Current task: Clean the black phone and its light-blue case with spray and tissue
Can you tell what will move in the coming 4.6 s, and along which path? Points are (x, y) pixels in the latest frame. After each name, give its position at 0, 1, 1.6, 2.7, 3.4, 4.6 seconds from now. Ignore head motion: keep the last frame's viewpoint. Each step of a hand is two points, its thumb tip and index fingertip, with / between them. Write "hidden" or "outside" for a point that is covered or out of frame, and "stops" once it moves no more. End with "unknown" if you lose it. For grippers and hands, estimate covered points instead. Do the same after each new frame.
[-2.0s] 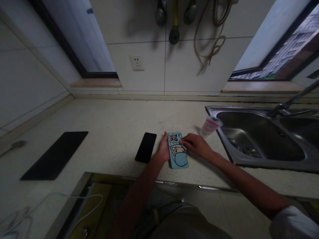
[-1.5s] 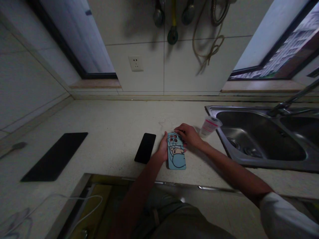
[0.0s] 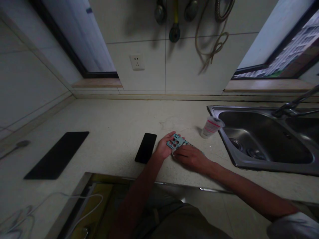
light-blue cartoon phone case: (182, 147) (187, 151) (190, 151) (189, 144) (188, 148) (186, 150)
black phone with white back: (146, 148) (146, 148) (146, 148) (148, 148) (156, 138) (166, 142)
small white tissue: (173, 153) (206, 151) hidden hidden hidden (159, 142)
left hand: (175, 137)/(175, 132) (174, 138)/(176, 133) (173, 134)/(174, 131) (153, 146)/(144, 139) (159, 130)/(159, 132) (155, 129)/(168, 130)
right hand: (177, 157)/(174, 159) (208, 153)/(206, 151) (196, 149)/(197, 154) (189, 151)/(187, 142) (192, 149)/(191, 142) (165, 148)/(158, 145)

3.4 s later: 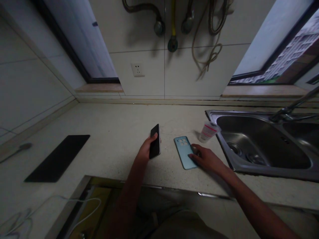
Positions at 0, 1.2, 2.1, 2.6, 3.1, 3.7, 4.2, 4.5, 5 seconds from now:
light-blue cartoon phone case: (185, 152) (177, 159) stops
black phone with white back: (155, 141) (165, 146) (166, 145) (165, 145) (166, 148) (164, 144) stops
small white tissue: hidden (158, 146) (163, 142) (161, 162) (156, 134) (163, 141) (169, 158) (167, 134) (158, 141)
left hand: (158, 134)/(158, 136) (154, 133)/(167, 134) (154, 132)/(168, 132) (154, 134)/(169, 134) (154, 133)/(169, 134) (156, 134)/(167, 132) (152, 134)/(165, 133) (151, 135)/(167, 134) (149, 135)/(166, 134)
right hand: (191, 153)/(190, 146) (163, 151)/(157, 148) (166, 153)/(162, 140) (168, 175)/(160, 161) (157, 144)/(154, 133) (172, 144)/(165, 140) (180, 160)/(172, 154) (172, 136)/(166, 131) (162, 150)/(155, 148)

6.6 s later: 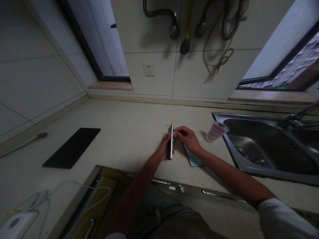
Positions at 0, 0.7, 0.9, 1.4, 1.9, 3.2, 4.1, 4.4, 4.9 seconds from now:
small white tissue: (175, 135) (172, 137) (171, 136) (169, 130) hidden hidden hidden (173, 153) (168, 157)
left hand: (170, 133)/(173, 139) (167, 132)/(172, 136) (166, 133)/(171, 133) (165, 131)/(174, 134) (161, 130)/(178, 132) (163, 132)/(178, 134) (158, 131)/(170, 130) (156, 131)/(167, 130) (158, 131)/(167, 132)
right hand: (173, 135)/(175, 131) (171, 138)/(169, 137) (171, 135)/(170, 134) (170, 132)/(166, 132) (167, 150)/(163, 151) (172, 132)/(170, 132) (164, 154)/(162, 154) (174, 160)/(172, 161) (169, 158)/(166, 157)

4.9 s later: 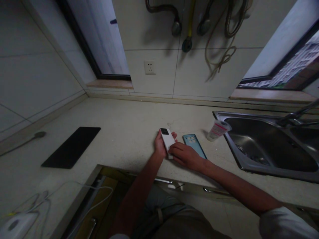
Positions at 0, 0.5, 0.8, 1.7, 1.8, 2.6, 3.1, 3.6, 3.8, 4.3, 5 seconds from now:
light-blue cartoon phone case: (195, 147) (195, 147) (195, 147) (195, 147) (195, 147) (195, 147) (195, 147) (195, 147) (195, 147) (195, 147) (205, 149)
black phone with white back: (169, 142) (172, 136) (172, 140) (175, 141) (175, 141) hidden hidden (175, 142) (176, 144) (180, 147) (179, 146)
small white tissue: (170, 155) (180, 148) (179, 153) (182, 159) (182, 159) (180, 159) (180, 159) (186, 151) (193, 143) (206, 150) (196, 162)
left hand: (160, 130)/(169, 131) (168, 130)/(169, 131) (176, 136)/(171, 134) (182, 137)/(173, 131) (175, 133)/(173, 133) unknown
right hand: (172, 157)/(169, 156) (180, 151)/(175, 142) (180, 156)/(175, 147) (184, 158)/(181, 152) (183, 157)/(181, 152) (181, 156)/(179, 151) (181, 156)/(178, 151) (187, 148)/(185, 143) (194, 138)/(193, 135) (203, 147)/(201, 145) (188, 153)/(185, 152)

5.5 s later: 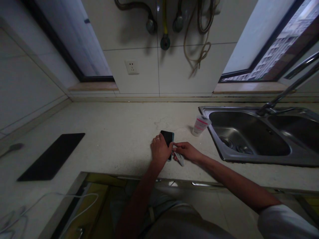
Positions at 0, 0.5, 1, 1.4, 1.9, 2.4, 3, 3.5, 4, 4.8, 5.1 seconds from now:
light-blue cartoon phone case: (172, 143) (173, 142) (172, 137) (171, 134) (174, 140) (173, 140) (169, 136) (165, 128) (164, 125) (159, 137) (157, 138)
black phone with white back: (166, 143) (167, 142) (169, 142) (165, 136) (168, 140) (167, 141) (163, 138) (161, 133) (161, 131) (154, 134) (151, 136)
small white tissue: (179, 158) (182, 157) (183, 139) (185, 141) (187, 143) (190, 146) stops
left hand: (170, 143)/(162, 134) (172, 146)/(164, 135) (173, 147)/(166, 134) (171, 140)/(162, 129) (165, 127)/(165, 128) unknown
right hand: (173, 149)/(172, 151) (174, 149)/(173, 149) (185, 142)/(182, 135) (172, 139)/(172, 130) (169, 138)/(165, 137) (167, 138)/(164, 138) (163, 144)/(163, 141) (162, 145)/(166, 138) (163, 143)/(165, 139) (170, 138)/(168, 133) (179, 132)/(178, 130)

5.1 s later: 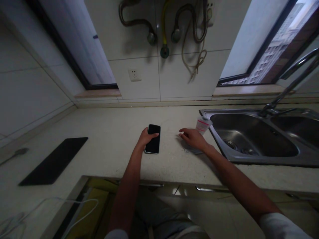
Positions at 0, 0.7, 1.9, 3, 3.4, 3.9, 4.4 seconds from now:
light-blue cartoon phone case: (159, 141) (159, 145) (161, 147) (160, 150) (163, 147) (162, 145) (165, 144)
black phone with white back: (153, 139) (154, 142) (154, 145) (155, 144) (158, 145) (157, 144) (160, 144)
left hand: (159, 134)/(154, 130) (159, 137)/(153, 135) (145, 138)/(143, 145) (161, 141)/(153, 137) (164, 142)/(154, 133) (163, 137)/(154, 132) (165, 137)/(158, 135)
right hand: (180, 135)/(179, 132) (181, 138)/(182, 138) (178, 137)/(181, 140) (176, 138)/(179, 140) (172, 143)/(174, 144) (172, 144)/(173, 145) (169, 141)/(167, 143)

